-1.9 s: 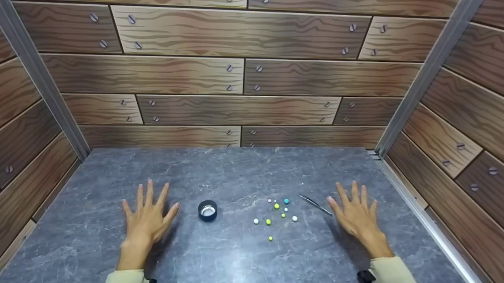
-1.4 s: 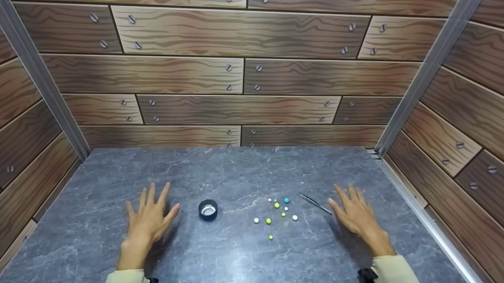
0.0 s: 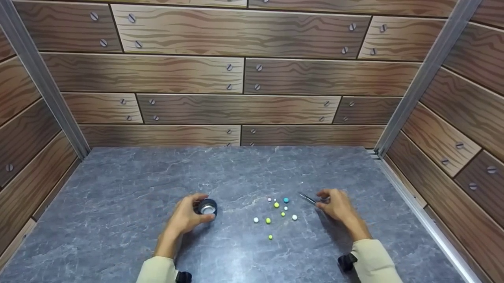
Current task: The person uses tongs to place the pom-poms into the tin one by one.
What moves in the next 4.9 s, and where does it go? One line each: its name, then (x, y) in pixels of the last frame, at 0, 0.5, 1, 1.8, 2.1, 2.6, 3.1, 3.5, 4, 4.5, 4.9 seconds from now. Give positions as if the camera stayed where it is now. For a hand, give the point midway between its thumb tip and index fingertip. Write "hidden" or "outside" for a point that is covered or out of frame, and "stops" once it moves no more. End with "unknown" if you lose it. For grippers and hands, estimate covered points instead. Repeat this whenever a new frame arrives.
metal tweezers: (313, 201) (310, 200) (307, 198) (305, 195) (301, 196) (296, 202) (291, 202) stops
right hand: (323, 202) (318, 202) (316, 203) (313, 199) (308, 199) (303, 204) (298, 205) stops

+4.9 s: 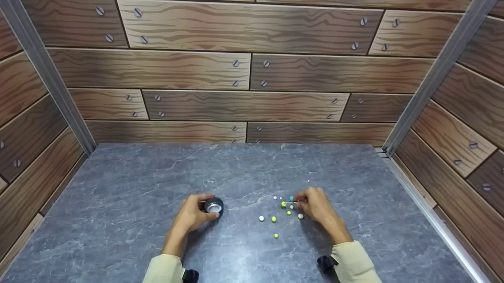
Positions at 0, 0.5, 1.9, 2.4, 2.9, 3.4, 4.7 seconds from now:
metal tweezers: (294, 202) (291, 201) (254, 202) (243, 200) (234, 200) (233, 202) (281, 192)
yellow-green pom-pom: (283, 204) (280, 205) (243, 205) (231, 203) (222, 204) (220, 208) (220, 208)
right hand: (302, 204) (298, 205) (261, 203) (250, 201) (242, 202) (241, 203) (285, 195)

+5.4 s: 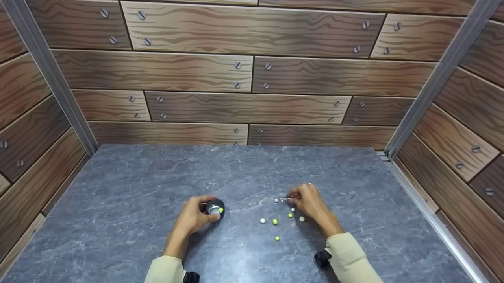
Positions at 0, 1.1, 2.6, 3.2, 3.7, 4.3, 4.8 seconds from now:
metal tweezers: (289, 197) (288, 197) (261, 197) (249, 198) (237, 203) (235, 206) (254, 201)
small white pom-pom: (276, 200) (275, 200) (248, 200) (234, 201) (223, 207) (217, 207) (217, 207)
right hand: (295, 201) (294, 200) (270, 200) (256, 200) (245, 205) (245, 206) (260, 204)

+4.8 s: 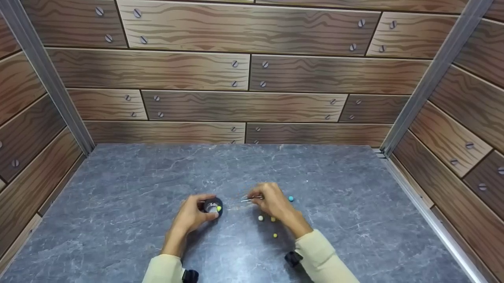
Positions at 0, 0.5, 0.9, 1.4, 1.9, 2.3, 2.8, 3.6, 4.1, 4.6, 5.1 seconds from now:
metal tweezers: (252, 199) (268, 203) (272, 209) (272, 214) (272, 214) (272, 214) (271, 214) (266, 210) (263, 207) (257, 204) (247, 203)
large white pom-pom: (261, 219) (261, 219) (261, 219) (261, 219) (261, 219) (260, 218) (259, 218) (254, 214) (250, 211) (243, 208) (233, 206)
right hand: (257, 201) (274, 205) (278, 210) (280, 215) (280, 216) (280, 216) (280, 215) (275, 211) (272, 209) (265, 207) (255, 203)

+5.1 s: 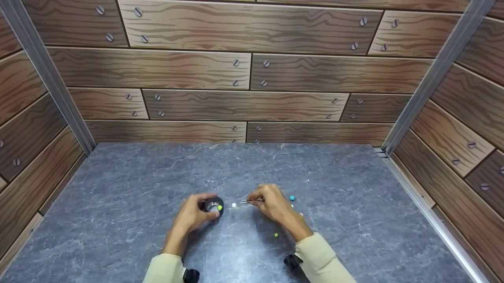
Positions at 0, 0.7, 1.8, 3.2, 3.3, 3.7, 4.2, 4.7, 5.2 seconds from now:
metal tweezers: (248, 202) (235, 200) (235, 198) (278, 201) (281, 203) (285, 212) stops
large white pom-pom: (234, 205) (220, 204) stops
right hand: (256, 203) (243, 202) (245, 199) (284, 202) (288, 205) (294, 213) stops

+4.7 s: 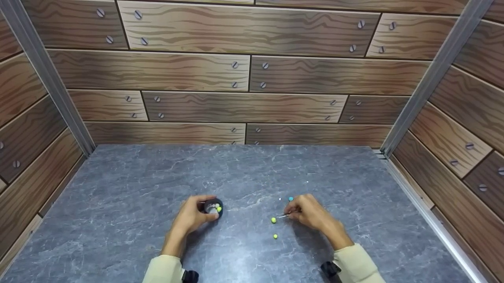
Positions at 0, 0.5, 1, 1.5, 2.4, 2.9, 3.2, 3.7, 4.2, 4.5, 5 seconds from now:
metal tweezers: (285, 215) (284, 214) (282, 211) (277, 208) (255, 203) (245, 201) (238, 202) (232, 203) (228, 204) stops
yellow-green pom-pom: (274, 220) (273, 219) (269, 217) (263, 213) (241, 208) (230, 206) (224, 206) (218, 207) (214, 208) stops
right hand: (294, 216) (293, 215) (289, 212) (285, 210) (263, 206) (252, 203) (246, 203) (239, 205) stops

